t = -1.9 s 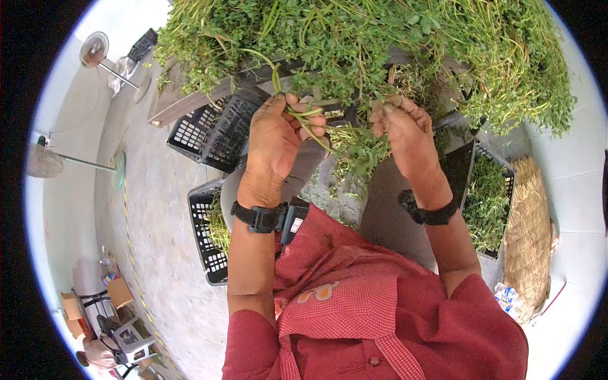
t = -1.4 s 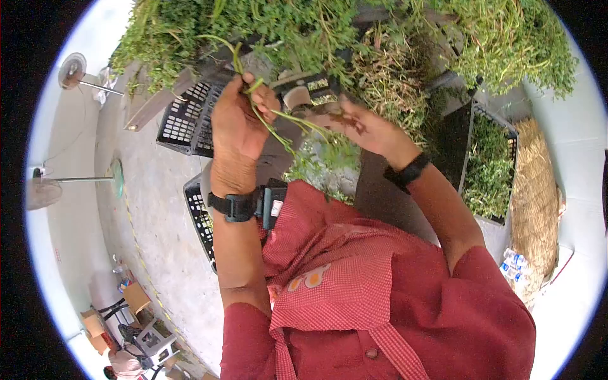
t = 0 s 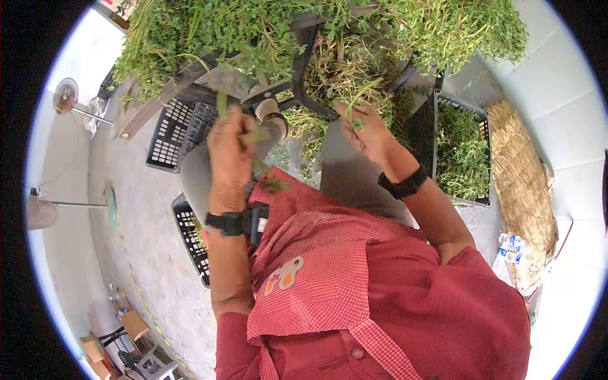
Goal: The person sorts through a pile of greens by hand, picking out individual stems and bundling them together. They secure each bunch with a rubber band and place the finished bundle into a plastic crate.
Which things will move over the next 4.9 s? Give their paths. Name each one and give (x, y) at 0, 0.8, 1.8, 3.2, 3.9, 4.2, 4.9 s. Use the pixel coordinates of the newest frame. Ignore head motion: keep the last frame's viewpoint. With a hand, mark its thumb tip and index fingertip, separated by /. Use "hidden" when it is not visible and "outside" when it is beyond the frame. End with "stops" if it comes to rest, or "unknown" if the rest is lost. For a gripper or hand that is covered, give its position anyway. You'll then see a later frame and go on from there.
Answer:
thick green branching stem: (242, 141) (266, 145) (265, 150) (281, 138) (266, 154) (252, 153) (261, 156)
left hand: (235, 109)/(245, 118) (267, 131)/(281, 127) (261, 130)/(280, 119) (287, 135)/(297, 133) (261, 127)/(278, 125) (237, 126)/(253, 125) (249, 127)/(266, 131)
right hand: (341, 102)/(341, 115) (307, 143)/(316, 140) (315, 105)/(310, 114) (304, 136)/(309, 127) (290, 149)/(289, 152) (325, 103)/(320, 109) (284, 153)/(288, 157)

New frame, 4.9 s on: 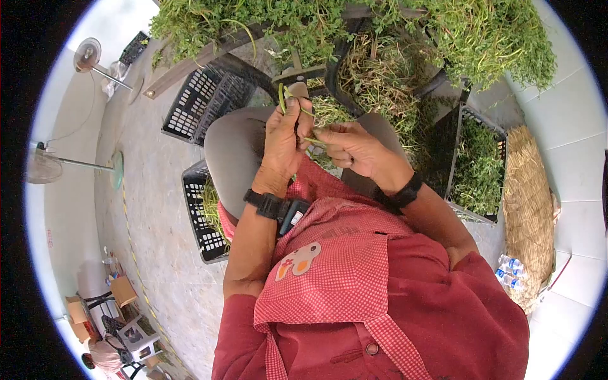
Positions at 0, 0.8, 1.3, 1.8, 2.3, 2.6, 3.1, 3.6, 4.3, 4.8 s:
thick green branching stem: (298, 131) (265, 138) (266, 133) (258, 146) (266, 141) (264, 143) (265, 143) (264, 142) (258, 144) (276, 145)
left hand: (292, 100)/(308, 107) (231, 99)/(242, 102) (236, 100)/(250, 103) (228, 107)/(238, 109) (228, 102)/(237, 105) (236, 102)/(244, 105) (232, 102)/(238, 105) (230, 103)/(237, 105) (224, 103)/(233, 107) (258, 102)/(270, 108)
right hand: (321, 132)/(324, 138) (331, 133)/(328, 135) (293, 158)/(291, 147) (356, 91)/(351, 103) (312, 150)/(312, 143) (315, 143)/(321, 141) (325, 138)/(320, 140) (308, 164)/(304, 164) (328, 144)/(322, 149) (329, 130)/(341, 132)

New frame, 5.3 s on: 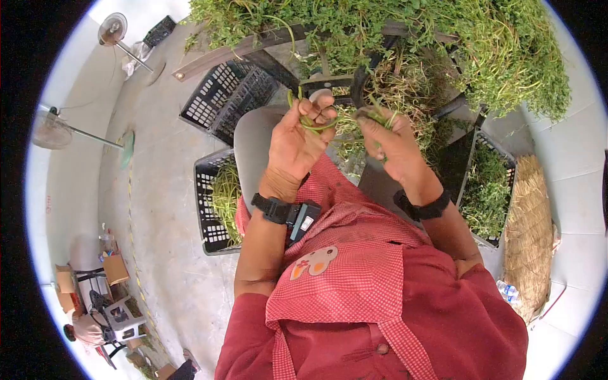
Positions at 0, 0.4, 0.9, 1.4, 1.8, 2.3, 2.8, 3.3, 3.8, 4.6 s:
thick green branching stem: (310, 125) (312, 121) (311, 117) (320, 120) (329, 114) (166, 137) (209, 171) hidden hidden hidden
small bunch of leafy sprigs: (377, 117) (368, 116) (357, 123) (356, 109) (365, 115) (432, 130) (466, 173) hidden hidden hidden
left hand: (294, 100)/(304, 108) (304, 102)/(318, 107) (316, 108)/(332, 103) (338, 125)/(344, 128) (330, 123)/(329, 119) (168, 142)/(170, 139) (218, 167)/(206, 163) (265, 131)/(256, 107) (267, 129)/(263, 107) (279, 162)/(257, 117)
right hand: (364, 117)/(360, 118) (352, 120)/(345, 118) (336, 129)/(331, 126) (342, 116)/(346, 113) (355, 115)/(357, 103) (430, 115)/(428, 111) (473, 160)/(469, 166) (499, 179)/(495, 185) (517, 177)/(523, 175) (465, 161)/(460, 162)

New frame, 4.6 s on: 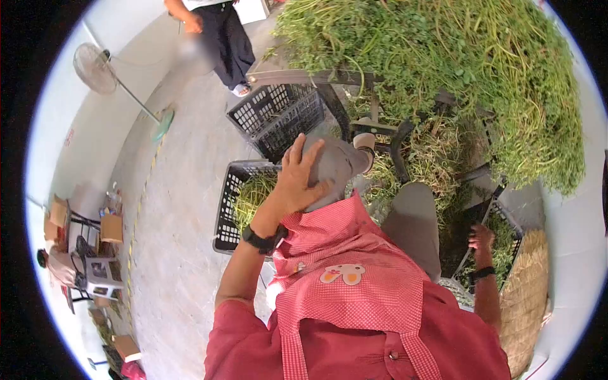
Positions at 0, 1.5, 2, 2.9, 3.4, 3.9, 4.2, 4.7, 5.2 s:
thin pale leafy stem: hidden hidden hidden (371, 110) (393, 119) (377, 143) (371, 149) (369, 152) (372, 154)
left hand: (329, 186)/(322, 143) (390, 139)/(392, 139) (390, 143)/(390, 145) (369, 126)/(374, 125) (364, 123)/(370, 96) (379, 132)/(389, 143) (371, 135)/(385, 142) (363, 129)/(381, 141) (345, 125)/(358, 130)
right hand: (477, 225)/(472, 226) (435, 7)/(442, 12) (462, 23)/(469, 22) (375, 103)/(372, 112) (396, 124)/(393, 136) (408, 133)/(398, 142) (390, 150)/(387, 148) (378, 165)/(379, 165) (390, 170)/(384, 175)

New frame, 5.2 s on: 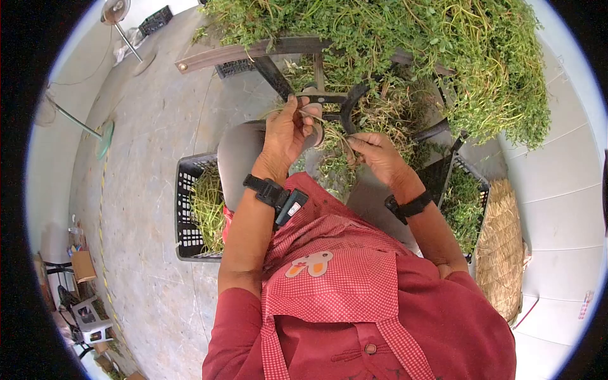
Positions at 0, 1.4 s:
thin pale leafy stem: (328, 125) (317, 111)

